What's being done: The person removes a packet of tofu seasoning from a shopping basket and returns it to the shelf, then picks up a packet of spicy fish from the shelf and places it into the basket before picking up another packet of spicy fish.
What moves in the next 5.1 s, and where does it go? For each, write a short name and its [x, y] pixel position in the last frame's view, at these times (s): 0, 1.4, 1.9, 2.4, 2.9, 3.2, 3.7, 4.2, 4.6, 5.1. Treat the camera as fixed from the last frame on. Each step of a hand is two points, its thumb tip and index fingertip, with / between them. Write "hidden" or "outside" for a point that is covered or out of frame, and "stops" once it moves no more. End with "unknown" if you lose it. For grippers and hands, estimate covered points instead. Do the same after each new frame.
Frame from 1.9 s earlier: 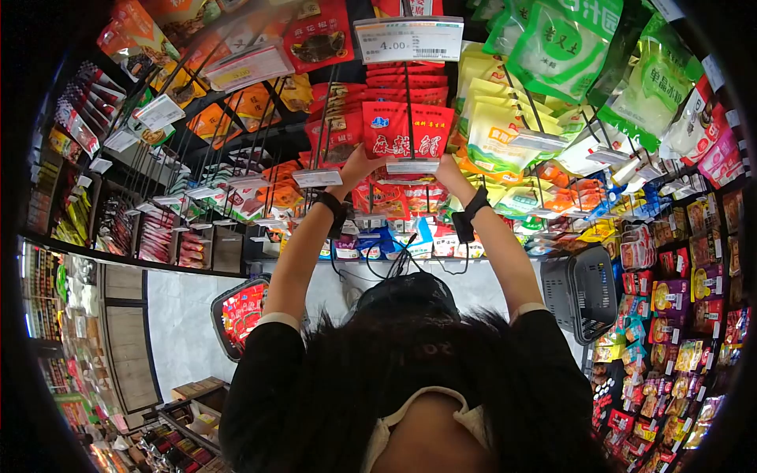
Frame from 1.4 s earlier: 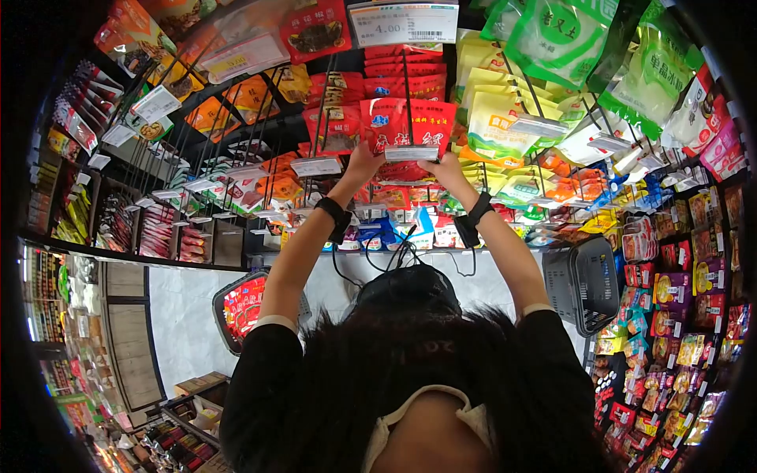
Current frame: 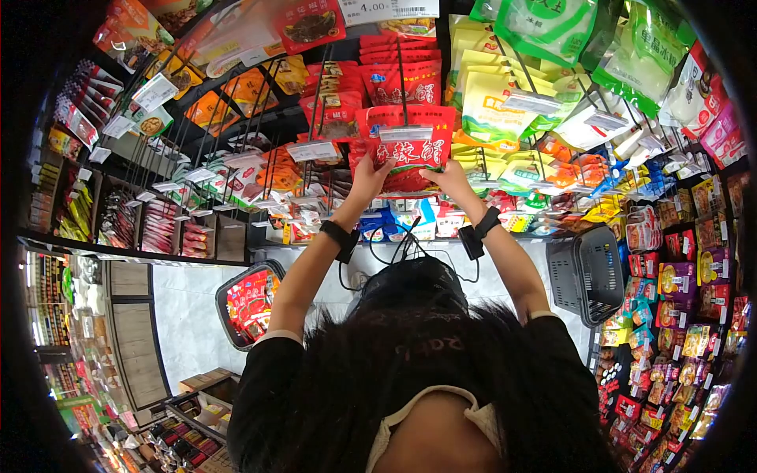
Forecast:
red spicy seasoning packets: [406, 150] [410, 168] [406, 194] [382, 213] [304, 237] [286, 265] [281, 320] [238, 341] [228, 331] [226, 320]
left hand: [394, 160]/[387, 152] [395, 181]/[392, 172] [394, 207]/[392, 197] [357, 229]/[362, 224] [275, 252]/[282, 245] [262, 282]/[269, 274] [257, 345]/[261, 337] [217, 356]/[222, 350] [209, 343]/[213, 337] [207, 323]/[211, 320]
right hand: [422, 174]/[425, 162] [426, 195]/[430, 185] [424, 218]/[428, 204] [398, 239]/[400, 221] [313, 260]/[319, 245] [295, 289]/[301, 273] [295, 343]/[295, 327] [245, 360]/[249, 354] [234, 348]/[236, 340] [224, 331]/[226, 326]

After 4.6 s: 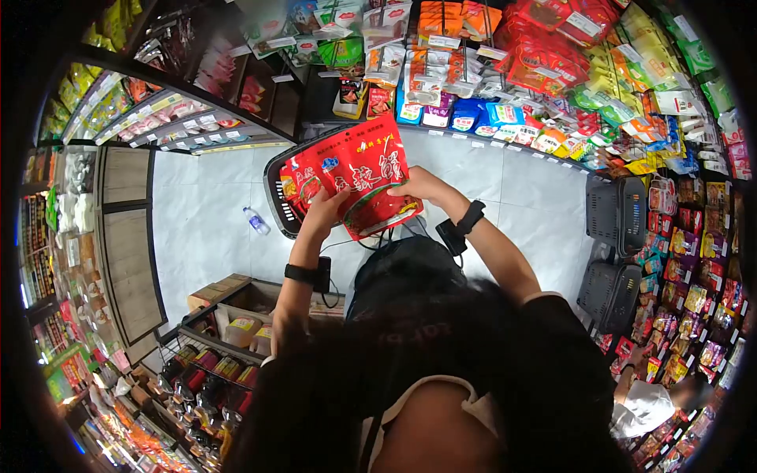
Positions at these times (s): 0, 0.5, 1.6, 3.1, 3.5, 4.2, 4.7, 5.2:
red spicy seasoning packets: [364, 177] [331, 174] [312, 222] [312, 172] stops
left hand: [347, 187]/[347, 181] [309, 174]/[310, 172] [299, 224]/[302, 218] [276, 221]/[276, 218] [279, 216]/[280, 214] [408, 203]/[410, 201] [423, 167]/[425, 165] [458, 124]/[458, 123]
right hand: [390, 195]/[387, 187] [341, 183]/[339, 179] [324, 223]/[328, 221] [375, 215]/[377, 215] [398, 242]/[399, 243] [479, 242]/[480, 241] [501, 235]/[500, 235] [520, 184]/[519, 184]

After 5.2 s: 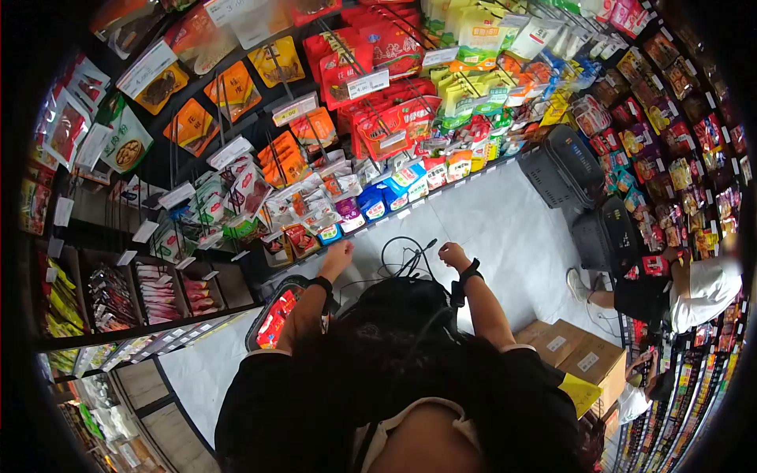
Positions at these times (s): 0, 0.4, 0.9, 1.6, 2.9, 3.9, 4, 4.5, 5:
red spicy seasoning packets: [394, 47] [394, 47] [394, 47] [391, 50] [397, 49] [411, 61] [414, 59] [418, 68] [426, 75]
left hand: [350, 249]/[350, 247] [363, 205]/[364, 202] [400, 130]/[398, 125] [367, 82]/[348, 67] [397, 88]/[379, 75] [415, 84]/[405, 82] [418, 82]/[408, 79] [416, 94]/[410, 91] [425, 100]/[419, 95]
right hand: [439, 252]/[440, 251] [447, 199]/[448, 200] [450, 134]/[450, 135] [414, 74]/[420, 54] [408, 70]/[406, 72] [425, 79]/[419, 79] [426, 78]/[421, 78] [431, 83]/[427, 86] [437, 92]/[431, 90]

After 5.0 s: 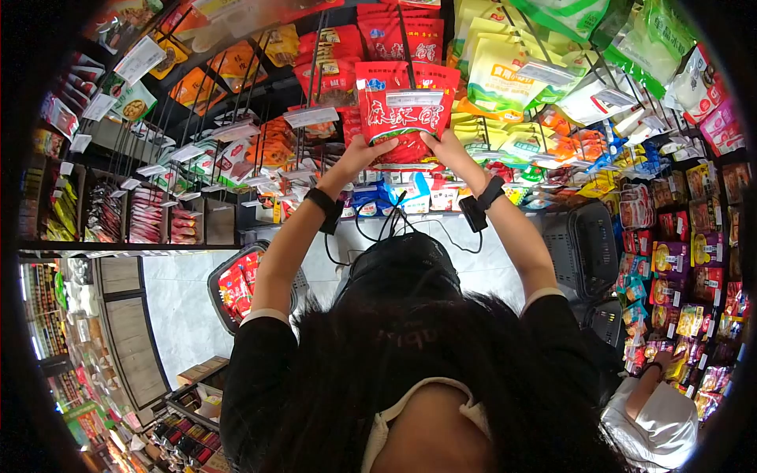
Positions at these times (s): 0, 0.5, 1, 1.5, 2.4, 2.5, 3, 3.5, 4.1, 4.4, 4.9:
red spicy seasoning packets: [406, 112] [406, 120] [407, 130] [405, 149] [317, 247] [307, 259] [276, 323] [225, 348] [210, 317] [234, 312] [239, 302]
left hand: [394, 143]/[396, 132] [396, 152]/[396, 143] [395, 161]/[395, 153] [393, 182]/[391, 173] [305, 278]/[311, 265] [298, 290]/[304, 277] [275, 353]/[278, 342] [231, 372]/[235, 364] [217, 332]/[220, 331] [236, 324]/[238, 323] [242, 316]/[239, 315]
right hand: [422, 133]/[420, 128] [422, 141]/[421, 135] [423, 151]/[423, 145] [422, 173]/[422, 165] [336, 266]/[337, 258] [329, 276]/[330, 267] [297, 332]/[298, 323] [244, 351]/[245, 344] [219, 323]/[221, 321] [245, 312]/[247, 308] [250, 306]/[252, 300]

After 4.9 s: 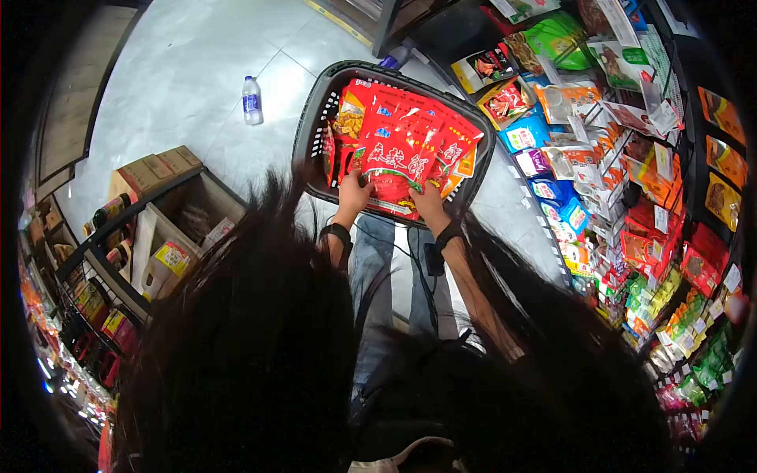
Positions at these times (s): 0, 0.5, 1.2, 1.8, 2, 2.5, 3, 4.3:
left hand: [372, 186]/[361, 174] [371, 204]/[364, 191] [405, 222]/[402, 216] [453, 274]/[450, 270] [477, 294]/[474, 288] [553, 282]/[550, 273] [640, 283]/[637, 275] [693, 258]/[701, 248]
right hand: [409, 189]/[416, 181] [429, 213]/[432, 208] [475, 241]/[476, 237] [506, 329]/[507, 326] [514, 355]/[515, 352] [551, 347]/[553, 345] [623, 321]/[624, 317] [687, 285]/[692, 284]

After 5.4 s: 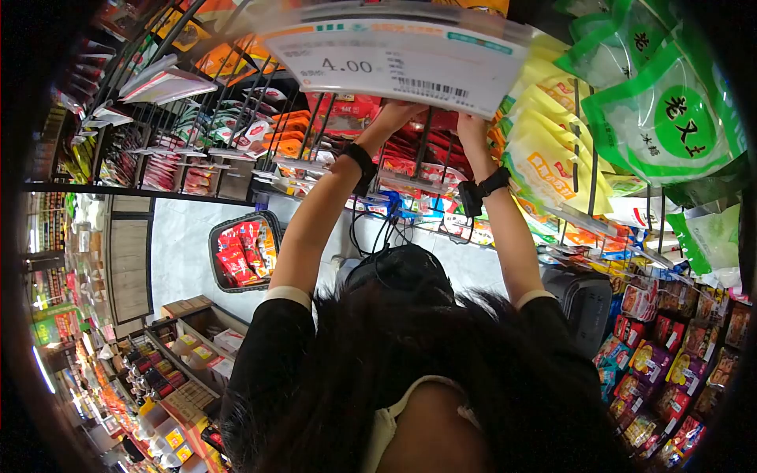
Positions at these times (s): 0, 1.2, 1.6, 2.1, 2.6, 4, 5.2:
red spicy seasoning packets: [432, 116] [425, 136] [419, 150] [414, 174] [409, 190] [232, 239] [261, 252]
left hand: [426, 104]/[426, 93] [416, 156]/[417, 141] [409, 187]/[410, 170] [403, 207]/[404, 192] [396, 225]/[398, 214] [224, 257]/[229, 252] [247, 265]/[247, 266]
right hand: [460, 97]/[462, 97] [451, 132]/[450, 128] [445, 160]/[443, 157] [437, 186]/[436, 179] [430, 205]/[430, 202] [234, 240]/[241, 238] [273, 253]/[277, 248]

